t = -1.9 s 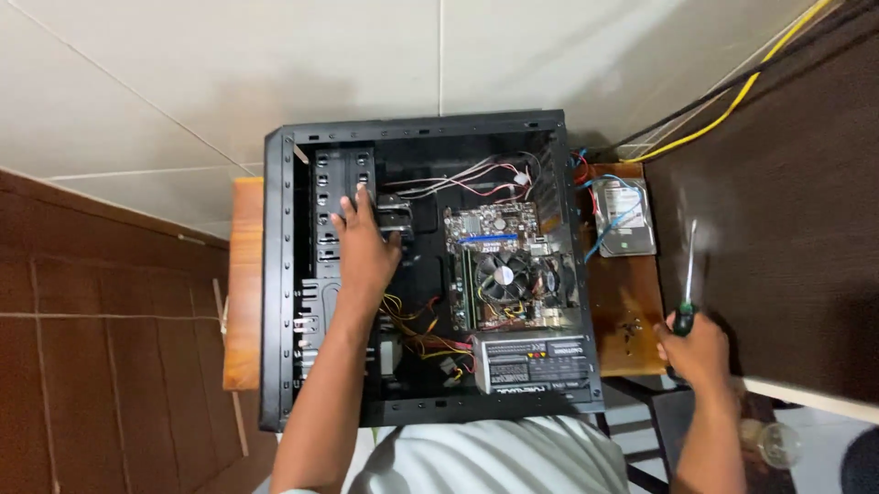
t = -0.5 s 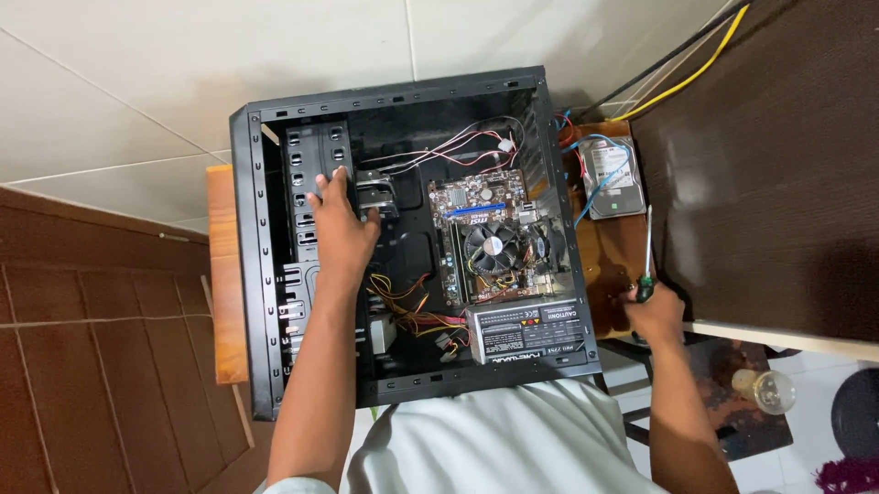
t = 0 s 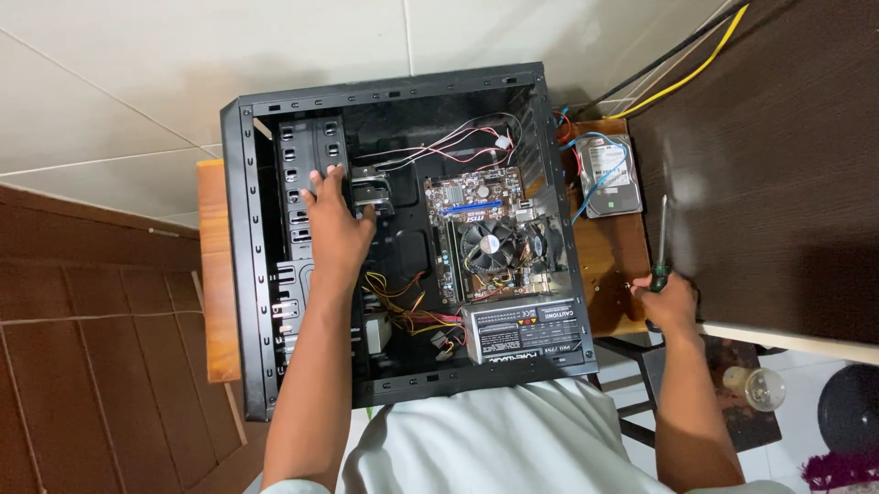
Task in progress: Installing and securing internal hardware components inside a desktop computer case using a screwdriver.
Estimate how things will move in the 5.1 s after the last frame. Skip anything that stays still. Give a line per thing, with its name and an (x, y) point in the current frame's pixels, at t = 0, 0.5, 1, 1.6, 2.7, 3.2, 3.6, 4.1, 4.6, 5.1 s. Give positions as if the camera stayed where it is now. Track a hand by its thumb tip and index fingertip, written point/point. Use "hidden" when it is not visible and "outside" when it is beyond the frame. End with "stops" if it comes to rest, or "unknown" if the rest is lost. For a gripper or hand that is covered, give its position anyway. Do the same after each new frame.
green-handled screwdriver: (661, 263) (642, 263) (660, 256) (644, 260) (688, 220) (520, 228) (477, 224) (425, 244) (414, 270) (422, 272)
small metal screw: hidden hidden hidden hidden hidden hidden (442, 266) (381, 260) (323, 254) (332, 247)
left hand: (369, 211)/(341, 166) (368, 212)/(343, 169) (369, 211)/(343, 170) (368, 211)/(342, 169) (329, 198)/(325, 178) (463, 300)/(464, 268) (444, 273)/(445, 263) (332, 248)/(340, 237) (318, 257)/(316, 243) (323, 250)/(327, 237)
right hand: (641, 290)/(641, 285) (630, 287)/(629, 285) (626, 273)/(633, 277) (625, 279)/(629, 280) (620, 238)/(640, 239) (481, 279)/(506, 271) (445, 269)/(462, 260) (450, 276)/(441, 244) (441, 297)/(424, 268) (455, 296)/(439, 276)

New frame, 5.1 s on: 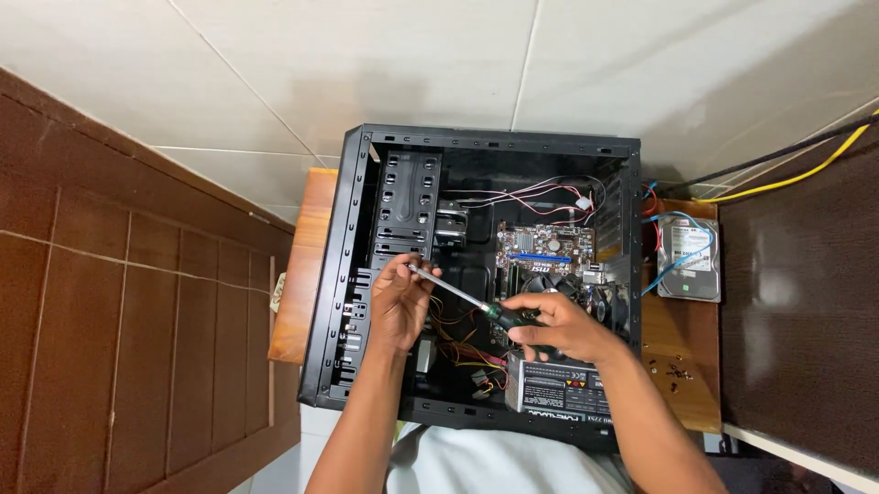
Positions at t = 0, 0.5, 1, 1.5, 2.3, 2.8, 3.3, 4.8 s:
green-handled screwdriver: (485, 307) (486, 310) (471, 278) (445, 212) (438, 188) (439, 181) (419, 167) (374, 126)
small metal screw: (411, 265) (411, 263) (384, 254) (398, 195) (385, 183) (394, 190) hidden hidden
left hand: (402, 266)/(408, 255) (407, 264)/(415, 254) (379, 257)/(385, 245) (402, 201)/(411, 196) (388, 223)/(401, 222) (397, 208)/(399, 196) (378, 198)/(389, 194) (486, 259)/(486, 235)
right hand: (512, 337)/(499, 315) (515, 325)/(501, 313) (531, 301)/(531, 276) (470, 245)/(498, 228) (469, 200)/(493, 182) (470, 192)/(494, 172) (423, 177)/(437, 148) (353, 134)/(354, 104)

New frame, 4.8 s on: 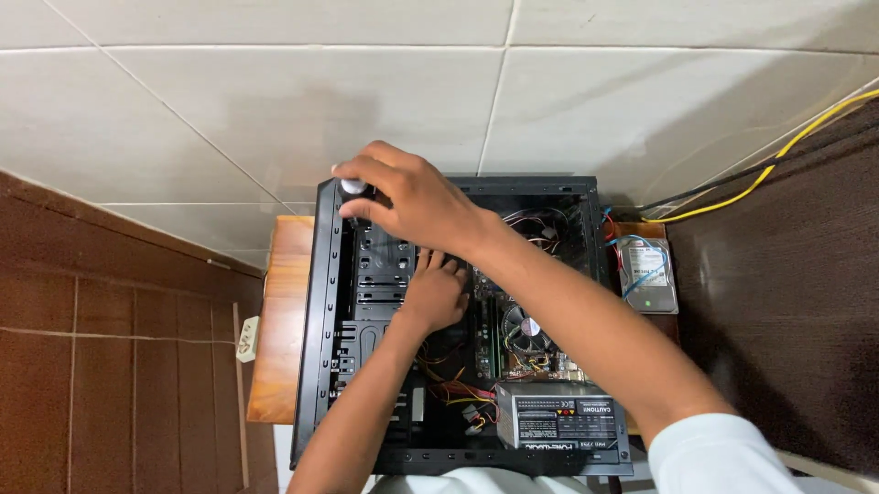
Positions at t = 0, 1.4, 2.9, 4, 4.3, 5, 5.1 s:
green-handled screwdriver: (357, 196) (341, 199) (326, 194) (335, 199) (322, 205) (335, 193) (341, 196)
left hand: (465, 297)/(462, 273) (361, 238)/(353, 230) (310, 184)/(296, 160) (347, 198)/(333, 167) (339, 195)/(309, 166) (334, 196)/(325, 164) (338, 198)/(329, 165)
right hand: (337, 206)/(336, 177) (340, 198)/(331, 179) (589, 266)/(593, 217) (591, 271)/(597, 218) (590, 270)/(595, 219) (440, 289)/(443, 245) (443, 283)/(445, 246)

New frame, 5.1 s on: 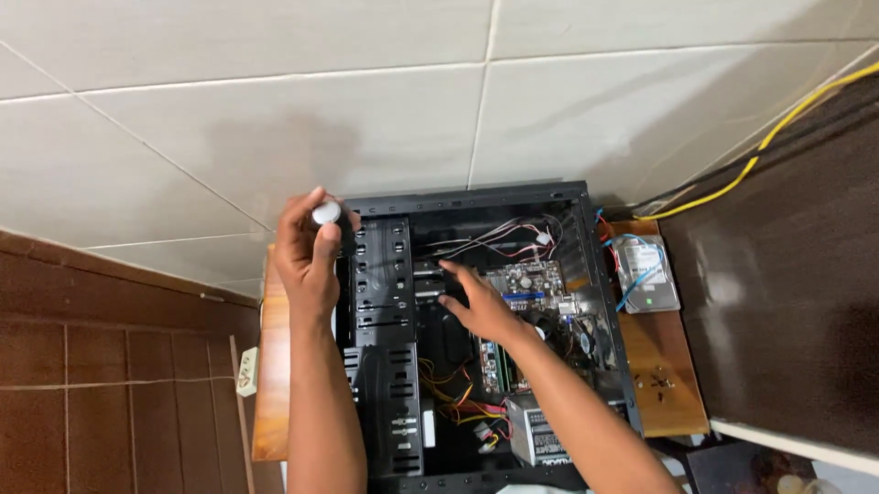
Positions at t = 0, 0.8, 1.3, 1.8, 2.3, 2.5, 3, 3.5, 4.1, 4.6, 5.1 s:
green-handled screwdriver: (334, 224) (329, 220) (329, 228) (330, 224) (327, 223) (330, 225) (335, 231) (333, 232) (335, 236) (340, 251) (340, 242)
left hand: (331, 227)/(319, 193) (334, 222)/(300, 206) (348, 224)/(314, 218) (340, 230)/(317, 214) (332, 222)/(310, 208) (336, 218)/(311, 211) (324, 216)/(307, 208) (334, 214)/(314, 209) (322, 214)/(313, 201) (313, 213)/(307, 199) (331, 212)/(307, 193)
right hand: (444, 300)/(442, 263) (444, 319)/(432, 264) stops

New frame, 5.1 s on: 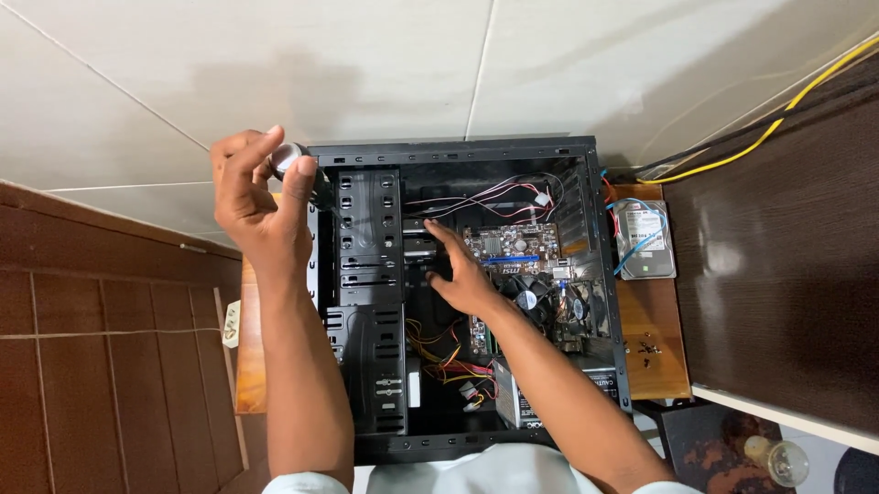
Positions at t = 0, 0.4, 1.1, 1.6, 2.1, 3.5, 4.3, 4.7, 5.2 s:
left hand: (309, 155)/(280, 130) (281, 159)/(284, 136) (311, 157)/(263, 128) (290, 158)/(267, 141) (302, 156)/(245, 129) (285, 162)/(249, 145) (290, 177)/(256, 158) (280, 175)/(256, 148) (271, 174)/(253, 143)

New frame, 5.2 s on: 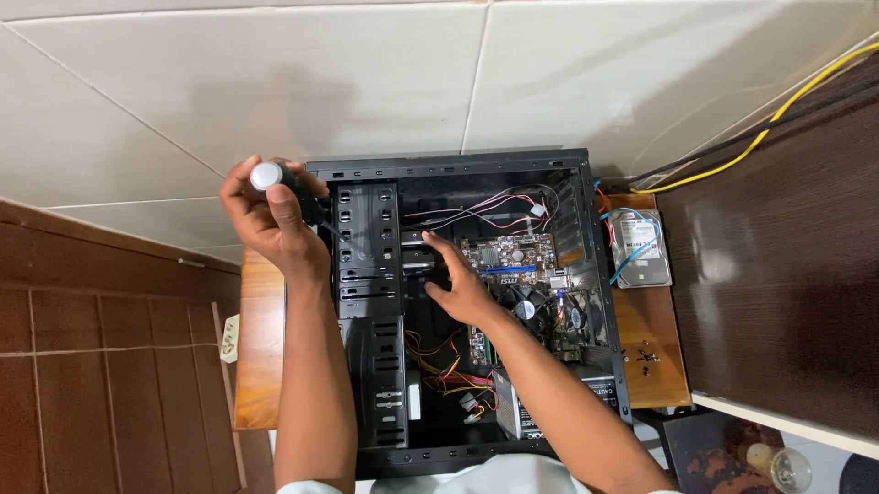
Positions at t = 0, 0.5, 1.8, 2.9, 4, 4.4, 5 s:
left hand: (272, 191)/(254, 161) (296, 190)/(272, 158) (283, 195)/(258, 170) (266, 193)/(282, 153) (310, 196)/(260, 178) (296, 192)/(266, 179) (274, 195)/(269, 148)

